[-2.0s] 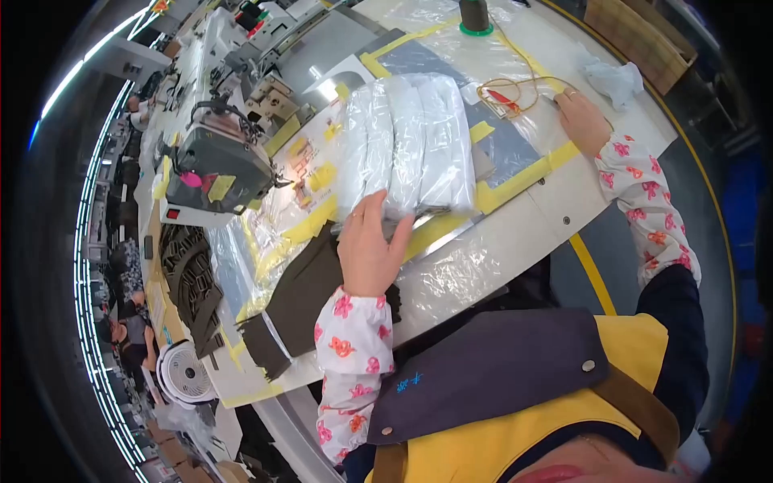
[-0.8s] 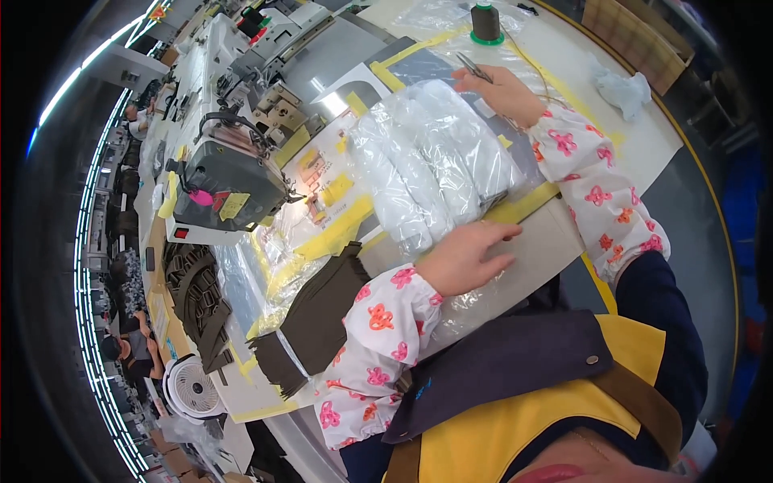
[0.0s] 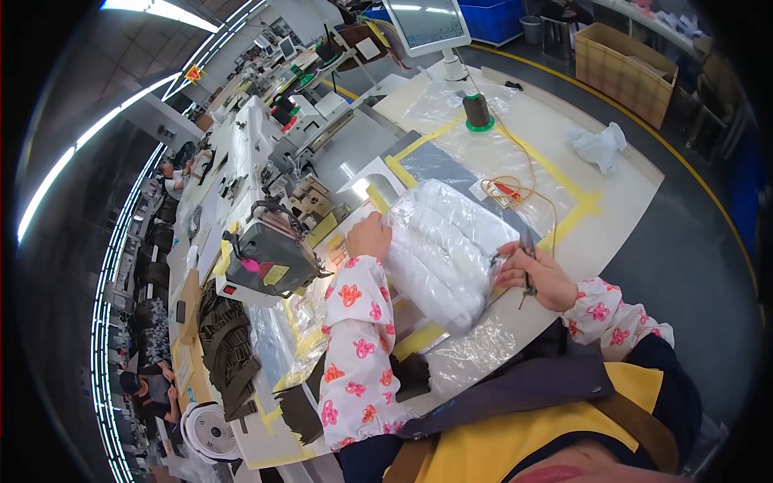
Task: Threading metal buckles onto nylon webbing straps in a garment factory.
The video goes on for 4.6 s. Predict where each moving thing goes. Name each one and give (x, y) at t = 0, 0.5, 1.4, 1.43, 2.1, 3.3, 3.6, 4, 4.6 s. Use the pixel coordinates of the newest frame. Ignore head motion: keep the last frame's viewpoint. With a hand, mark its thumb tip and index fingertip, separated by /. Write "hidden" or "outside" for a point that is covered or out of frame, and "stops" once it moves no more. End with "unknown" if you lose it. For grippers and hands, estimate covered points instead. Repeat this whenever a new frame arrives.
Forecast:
clear plastic bag of white bundles: (444, 251) (467, 240) (483, 230) (483, 231) (478, 247) (479, 238) (472, 253) (472, 251) (471, 179)
thread snips on a cord: (528, 260) (483, 245) (460, 251) (461, 252) (491, 231) (435, 258) (516, 186) hidden hidden
left hand: (385, 225)/(377, 223) (438, 266)/(435, 259) (445, 266)/(443, 268) (445, 266)/(444, 268) (438, 249)/(436, 244) (443, 272)/(426, 259) (411, 307)/(404, 291) (408, 280)/(391, 262) (364, 193)/(363, 189)
right hand: (516, 250)/(500, 254) (486, 245)/(482, 226) (469, 266)/(464, 252) (470, 266)/(463, 252) (485, 237)/(490, 227) (457, 266)/(455, 256) (515, 191)/(518, 177) (535, 195)/(541, 182) (511, 129)/(517, 133)

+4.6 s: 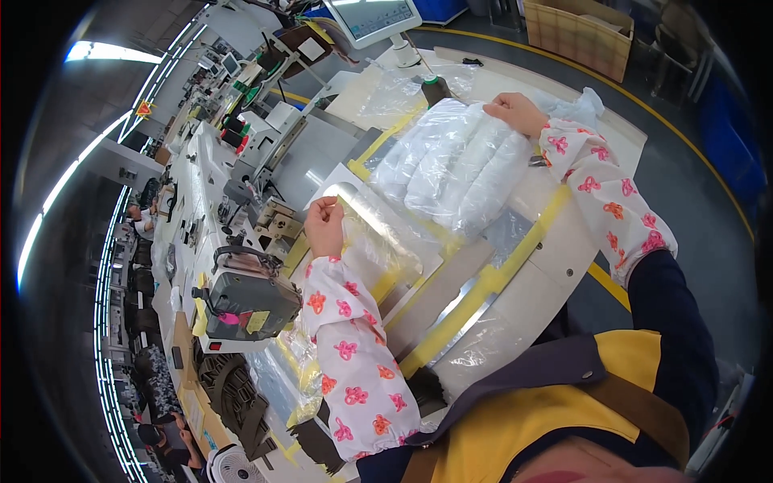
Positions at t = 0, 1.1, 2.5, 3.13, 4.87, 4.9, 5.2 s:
white tissue wrap of buckles: hidden hidden (351, 347) (447, 316) (471, 328) (469, 328) (457, 289)
left hand: (337, 204)/(335, 200) (382, 204)/(393, 196) (310, 419)/(291, 382) (445, 337)/(428, 317) (477, 365)/(478, 334) (481, 369)/(481, 330) (480, 353)/(441, 303)
right hand: (484, 110)/(490, 113) (499, 117)/(502, 117) (467, 197)/(468, 203) (454, 303)/(439, 304) (464, 316)/(448, 287) (463, 321)/(446, 289) (475, 271)/(456, 244)

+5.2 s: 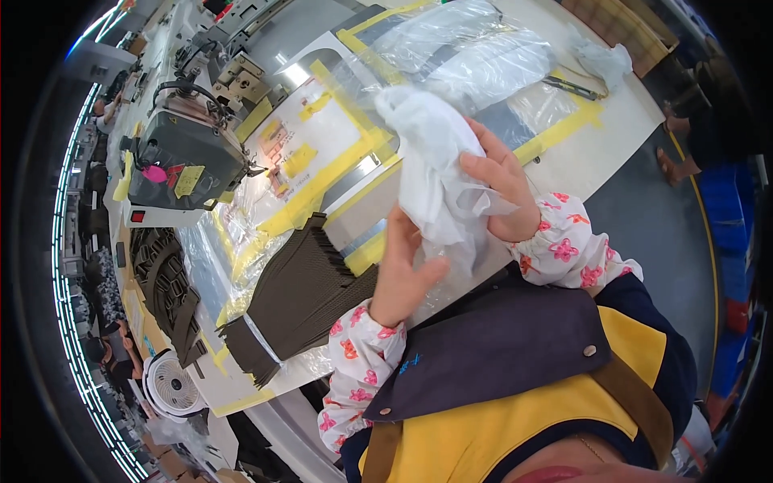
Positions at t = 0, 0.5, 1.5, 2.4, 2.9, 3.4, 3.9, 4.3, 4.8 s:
white tissue wrap of buckles: (437, 175) (428, 147) (431, 95) (459, 80) (453, 76) (455, 74) (450, 82) (455, 102) (443, 108)
left hand: (451, 260)/(412, 191) (372, 157)/(377, 132) (383, 170)/(394, 150) (406, 129)/(415, 114) (363, 158)/(346, 155) (366, 179)/(381, 157) (392, 200)/(392, 183) (377, 183)/(386, 169) (319, 259)/(324, 247)
right hand: (468, 154)/(445, 124) (477, 156)/(471, 125) outside/(438, 3) outside outside/(534, 3) outside (478, 90)/(473, 62) (480, 86)/(474, 59) (484, 76)/(472, 51)

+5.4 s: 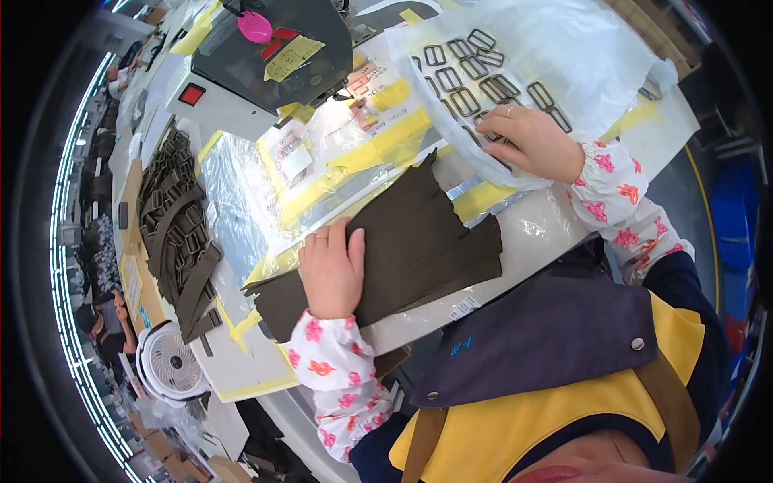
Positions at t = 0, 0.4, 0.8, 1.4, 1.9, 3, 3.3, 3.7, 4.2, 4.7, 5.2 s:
tied bundle of olive webbing straps: (386, 254) (408, 271) (417, 272) (424, 283) (438, 283) stops
metal slider buckle: (516, 144) (516, 142) (511, 146) (523, 133) (523, 141) (440, 200) (416, 192) (410, 208) (409, 207) (396, 172) (396, 172)
metal slider buckle: (516, 110) (516, 110) (516, 110) (516, 110) (516, 110) (516, 110) (516, 110) (516, 110) (516, 110) (512, 106) (472, 183)
olive webbing strap: hidden hidden hidden hidden (467, 200) (440, 193) (440, 209) (418, 222) (413, 194) (387, 204) (387, 204)
olive webbing strap: hidden hidden hidden hidden hidden hidden hidden hidden hidden (477, 207) (451, 220)
left hand: (359, 233)/(346, 222) (403, 261)/(378, 236) (447, 324)/(432, 240) (488, 288)/(490, 216) (459, 215)/(455, 200) (430, 196)/(430, 185) (428, 210)/(419, 203) (407, 216)/(399, 217) (419, 204)/(404, 187) (468, 221)/(463, 208) (446, 213)/(442, 208)
right hand: (492, 144)/(488, 130) (522, 150)/(523, 137) (515, 152)/(514, 139) (533, 142)/(527, 134) (532, 145)/(524, 119) (435, 182)/(427, 189) (420, 191)/(419, 188) (418, 210)/(424, 207) (447, 177)/(444, 165) (515, 115)/(517, 101) (492, 184)/(474, 184)

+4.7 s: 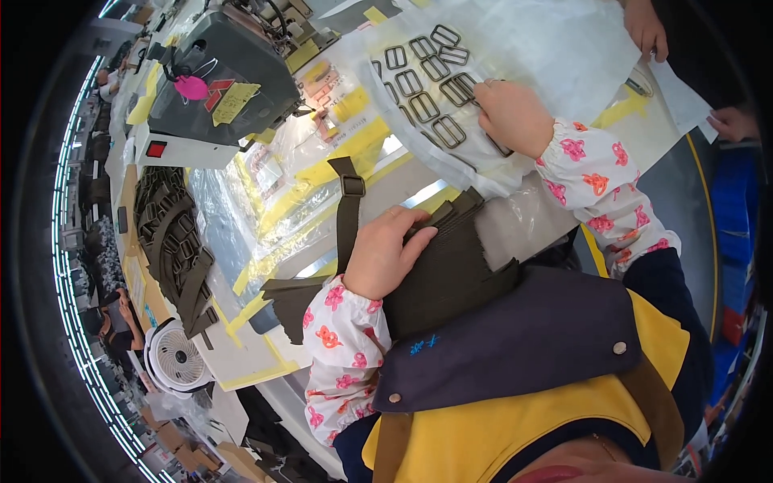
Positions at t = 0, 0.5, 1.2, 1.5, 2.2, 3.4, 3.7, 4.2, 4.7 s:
metal slider buckle: (479, 106) (417, 203) (387, 206) (391, 232) (360, 234) (361, 193) (361, 193) hidden hidden
metal slider buckle: (460, 88) (460, 88) (460, 88) (460, 88) (460, 88) (447, 107) (414, 170) (392, 214) (426, 187)
olive webbing strap: (437, 216) (412, 229) (376, 226) (386, 224) (370, 251) (356, 213) stops
olive webbing strap: hidden hidden hidden hidden hidden (419, 215) (399, 223) (410, 250) (402, 199)
left hand: (426, 231)/(422, 217) (405, 223)/(401, 218) (355, 220)/(361, 214) (386, 232)/(374, 208) (357, 240)/(350, 241) (407, 227)/(407, 218) (379, 225)/(376, 227) (400, 226)/(395, 232) (381, 200)/(379, 195)
right hand: (483, 115)/(485, 101) (441, 201)/(420, 203) (396, 194)/(383, 181) (388, 211)/(373, 207) (372, 239)/(377, 229) (459, 110)/(456, 106) (441, 166)/(423, 159) (415, 205)/(399, 207) (427, 175)/(413, 165)

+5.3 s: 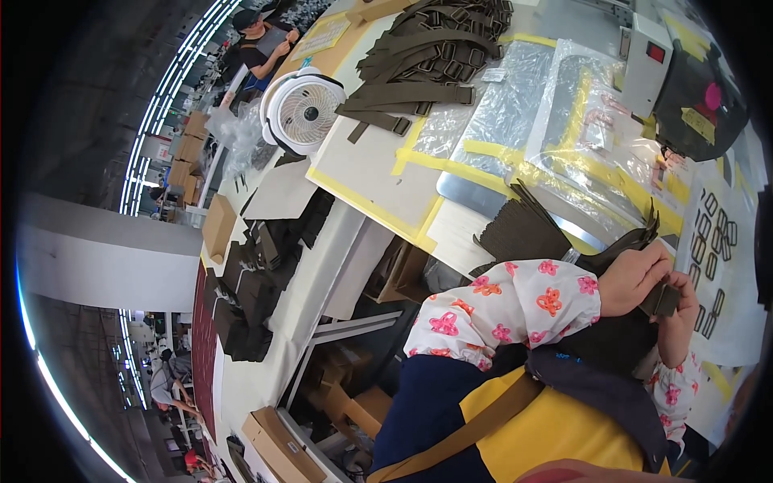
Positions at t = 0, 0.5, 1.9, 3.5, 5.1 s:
metal slider buckle: hidden hidden (651, 282) (648, 240) (648, 240)
metal slider buckle: hidden hidden hidden (717, 296) (657, 275)
olive webbing strap: (659, 299) (666, 303) (646, 285) (677, 257) (677, 257)
olive webbing strap: hidden hidden hidden (642, 311) (652, 299)
left hand: (663, 265)/(662, 265) (662, 304)/(661, 295) (654, 291)/(662, 268) (626, 315)/(635, 302) (648, 294)/(663, 286)
right hand: (666, 290)/(666, 279) (658, 281)/(662, 266) (659, 295)/(666, 292) (708, 298)/(715, 303) (652, 284)/(652, 268)

